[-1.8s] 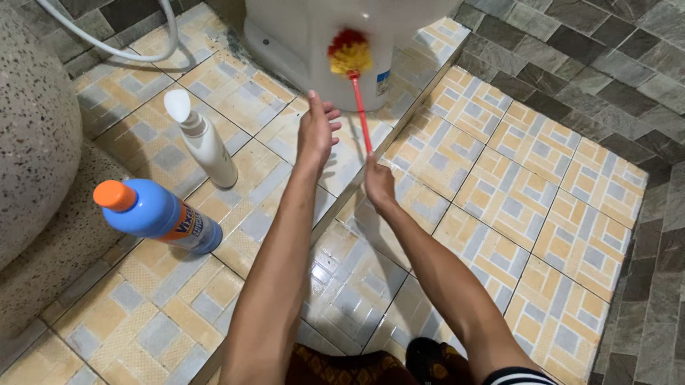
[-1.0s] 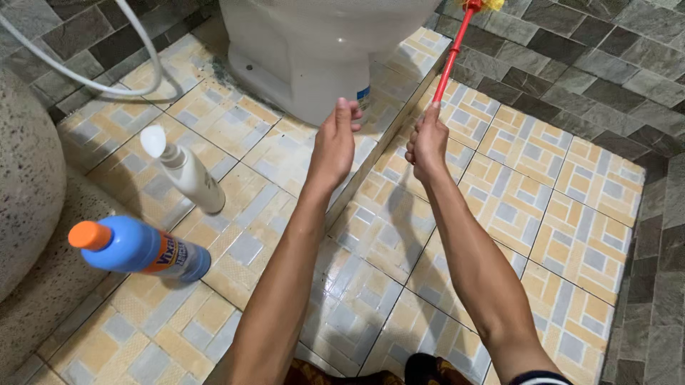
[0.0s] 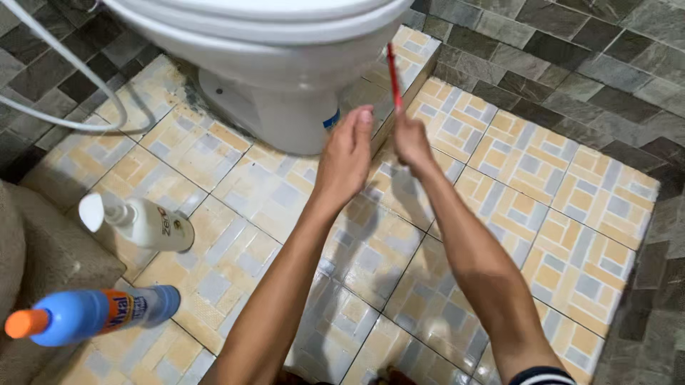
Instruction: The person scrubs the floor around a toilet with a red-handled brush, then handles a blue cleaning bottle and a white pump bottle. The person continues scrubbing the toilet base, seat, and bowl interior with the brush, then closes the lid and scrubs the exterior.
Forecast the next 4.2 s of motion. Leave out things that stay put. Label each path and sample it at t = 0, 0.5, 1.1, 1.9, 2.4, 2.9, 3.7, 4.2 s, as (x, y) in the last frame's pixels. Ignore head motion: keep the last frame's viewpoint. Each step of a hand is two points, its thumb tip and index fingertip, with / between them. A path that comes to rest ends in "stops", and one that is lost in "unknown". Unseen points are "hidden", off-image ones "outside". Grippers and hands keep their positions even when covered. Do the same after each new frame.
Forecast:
red-handled toilet brush with red and yellow bristles: (393, 71) (408, 47) outside outside outside outside (334, 37) (317, 85)
left hand: (364, 115)/(368, 109) outside outside outside outside outside outside outside
right hand: (400, 106)/(394, 133) (423, 91)/(425, 128) (442, 8)/(444, 55) outside outside outside/(373, 5) (366, 62)/(373, 94) (333, 98)/(331, 127)

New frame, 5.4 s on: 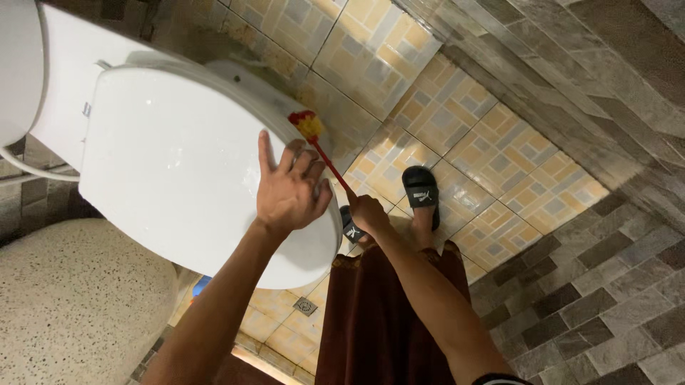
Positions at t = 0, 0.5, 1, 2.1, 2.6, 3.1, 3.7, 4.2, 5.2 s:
red-handled toilet brush with red and yellow bristles: (324, 156) (273, 110) (340, 191) (333, 178) (325, 142) (345, 175) (348, 184) (359, 172) (355, 201)
left hand: (326, 183)/(319, 166) (326, 182)/(321, 165) (325, 173)/(320, 157) (316, 166)/(311, 152) (317, 159)/(306, 126) (317, 155)/(316, 144) (308, 149)/(305, 137) (313, 177)/(301, 144) (309, 174)/(295, 143)
right hand: (352, 202)/(351, 189) (330, 174)/(324, 157) (363, 222)/(364, 235) (358, 222)/(366, 244) (355, 202)/(363, 230) (365, 221)/(371, 242) (366, 230)/(370, 240) (379, 234)/(380, 256) (373, 241)/(377, 271)

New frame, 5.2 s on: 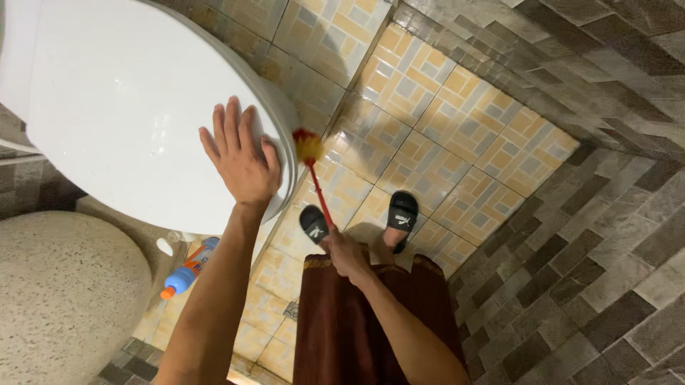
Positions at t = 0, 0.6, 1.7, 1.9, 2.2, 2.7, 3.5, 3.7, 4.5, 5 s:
red-handled toilet brush with red and yellow bristles: (317, 185) (322, 86) (86, 23) outside outside outside (197, 131) (257, 115) (165, 188) (164, 64)
white toilet lid: (153, 115) (153, 115) (85, 202) (23, 205) outside outside outside stops
white toilet seat ring: hidden hidden (211, 294) (128, 269) outside outside outside stops
left hand: (265, 142)/(251, 107) (255, 210)/(215, 209) (146, 333)/(177, 315) (69, 322)/(111, 311) outside outside (67, 222)/(101, 211) (168, 221)/(150, 210) (225, 242)/(180, 226) (208, 239)/(169, 218)
right hand: (333, 226)/(335, 255) (338, 172)/(327, 169) (240, 243)/(247, 263) (102, 242)/(123, 262) outside outside/(6, 253) (248, 197)/(255, 204) (294, 181)/(300, 190) (217, 230)/(240, 235) (222, 119)/(247, 129)

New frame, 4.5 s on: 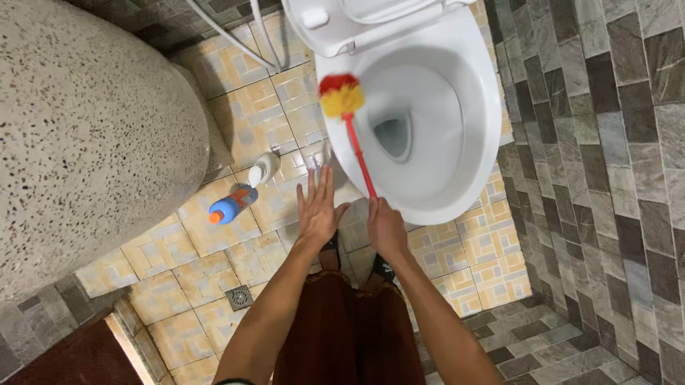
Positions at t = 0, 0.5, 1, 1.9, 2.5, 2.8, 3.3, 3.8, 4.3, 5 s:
red-handled toilet brush with red and yellow bristles: (354, 137) (447, 85) (355, 131) (375, 135) (450, 140) (398, 113) (437, 166) (386, 123) (408, 159) (387, 140)
left hand: (350, 206)/(328, 167) (346, 195)/(332, 156) (357, 194)/(340, 156) (355, 191)/(343, 152) (365, 191)/(339, 152) (363, 192)/(337, 154) (359, 192)/(339, 154) (359, 188)/(340, 152) (357, 192)/(351, 159) (370, 198)/(363, 158)
right hand: (373, 199)/(374, 212) (444, 144)/(440, 158) (370, 193)/(371, 199) (390, 181)/(388, 199) (474, 169)/(484, 179) (417, 152)/(413, 145) (462, 189)/(463, 191) (406, 157)/(405, 158) (428, 182)/(429, 181) (402, 172)/(402, 173)

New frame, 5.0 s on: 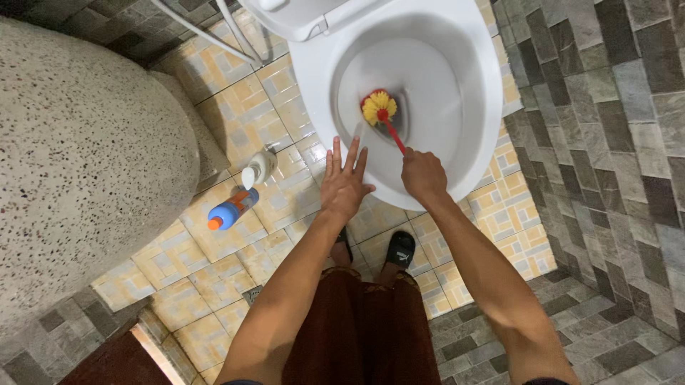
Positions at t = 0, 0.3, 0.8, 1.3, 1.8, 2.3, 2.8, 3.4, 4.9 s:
red-handled toilet brush with red and yellow bristles: (389, 126) (390, 114) (430, 110) (438, 185) (378, 130) (408, 96) (419, 190) (470, 243) (415, 128)
white toilet seat ring: (305, 9) (305, 9) (305, 9) (305, 9) (305, 9) outside (405, 23) (417, 135) (452, 203)
left hand: (374, 189)/(365, 147) (375, 188)/(364, 148) (377, 186)/(368, 145) (376, 190)/(369, 166) (317, 148)/(294, 113) (269, 3)/outside (279, 98)/(274, 72) (331, 194)/(349, 168) (383, 228)/(383, 190)
right hand: (408, 159)/(407, 160) (409, 154)/(410, 154) (437, 153)/(435, 152) (471, 218)/(470, 214) (392, 172)/(390, 166) (414, 171)/(417, 148) (425, 247)/(423, 225) (461, 283)/(455, 268) (421, 185)/(422, 193)

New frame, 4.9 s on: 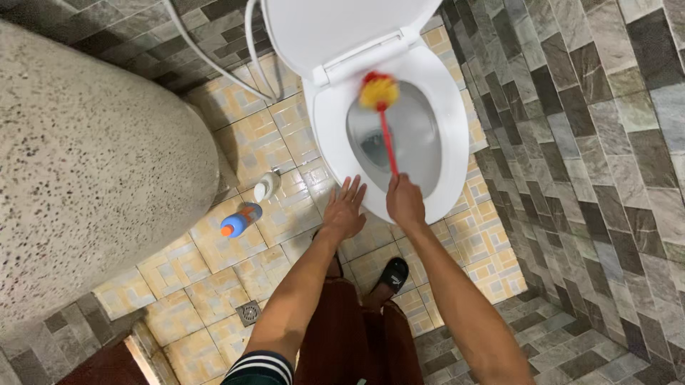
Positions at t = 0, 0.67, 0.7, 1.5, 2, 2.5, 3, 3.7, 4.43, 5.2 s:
red-handled toilet brush with red and yellow bristles: (385, 128) (405, 225) (409, 229) (450, 147) (348, 169) (430, 108) (416, 148) (393, 175) (489, 208) (488, 196)
left hand: (362, 217)/(362, 185) (379, 245)/(375, 215) (379, 245)/(374, 215) (390, 258)/(391, 229) (404, 267)/(401, 247) (418, 261)/(414, 231) (446, 246)/(426, 222) (468, 250)/(446, 226) (476, 290)/(452, 279) (474, 245)/(453, 237)
right hand: (392, 175)/(394, 184) (420, 271)/(423, 273) (423, 275)/(426, 278) (453, 192)/(453, 200) (382, 200)/(389, 210) (436, 159)/(436, 169) (442, 180)/(444, 190) (437, 197)/(446, 201) (527, 237)/(533, 241) (536, 214)/(541, 214)

